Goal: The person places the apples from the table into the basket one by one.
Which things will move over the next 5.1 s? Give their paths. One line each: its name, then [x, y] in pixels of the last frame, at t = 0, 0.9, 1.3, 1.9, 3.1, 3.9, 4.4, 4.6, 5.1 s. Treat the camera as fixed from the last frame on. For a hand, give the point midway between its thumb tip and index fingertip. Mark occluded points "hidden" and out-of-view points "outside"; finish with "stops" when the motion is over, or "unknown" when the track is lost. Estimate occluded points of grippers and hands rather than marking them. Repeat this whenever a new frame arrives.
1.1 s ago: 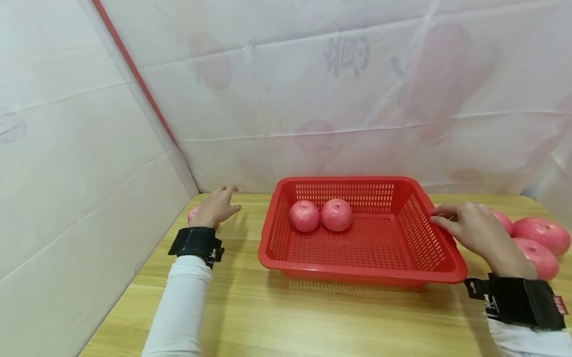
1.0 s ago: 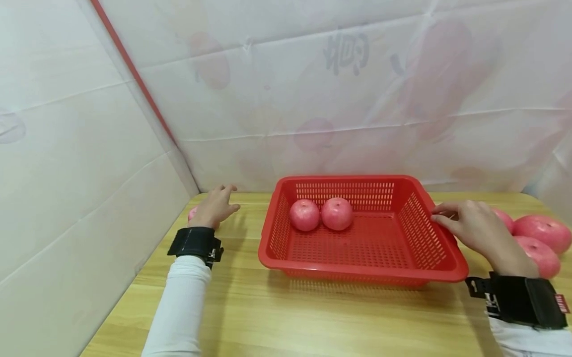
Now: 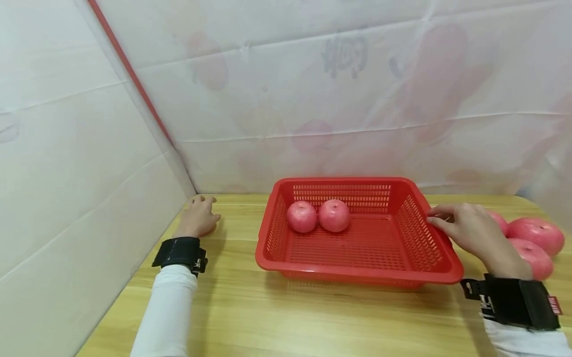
mottled pink apple: [200, 220] [202, 220] [205, 222] [206, 223] [217, 199] [227, 192] [241, 183] [250, 179] [260, 177]
left hand: [218, 209] [209, 217] [215, 223] [214, 224] [226, 197] [237, 191] [251, 181] [260, 178] [271, 176]

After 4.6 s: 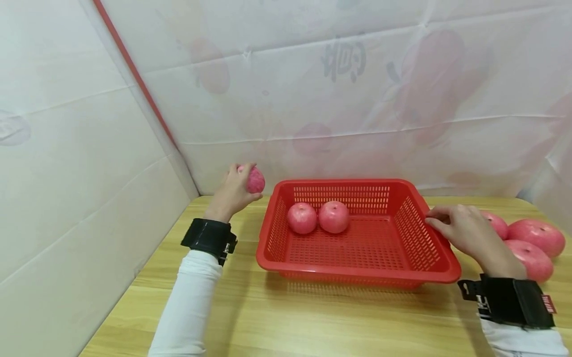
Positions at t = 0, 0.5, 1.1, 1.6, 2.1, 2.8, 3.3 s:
mottled pink apple: [251, 181] [261, 179] [272, 177] [283, 178] [289, 178] [302, 179] [309, 178]
left hand: [260, 180] [272, 178] [283, 177] [294, 179] [301, 177] [314, 178] [323, 179]

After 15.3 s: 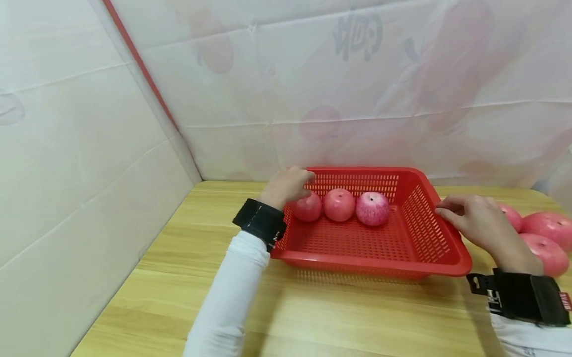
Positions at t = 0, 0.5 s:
left hand: [317, 189] [300, 184]

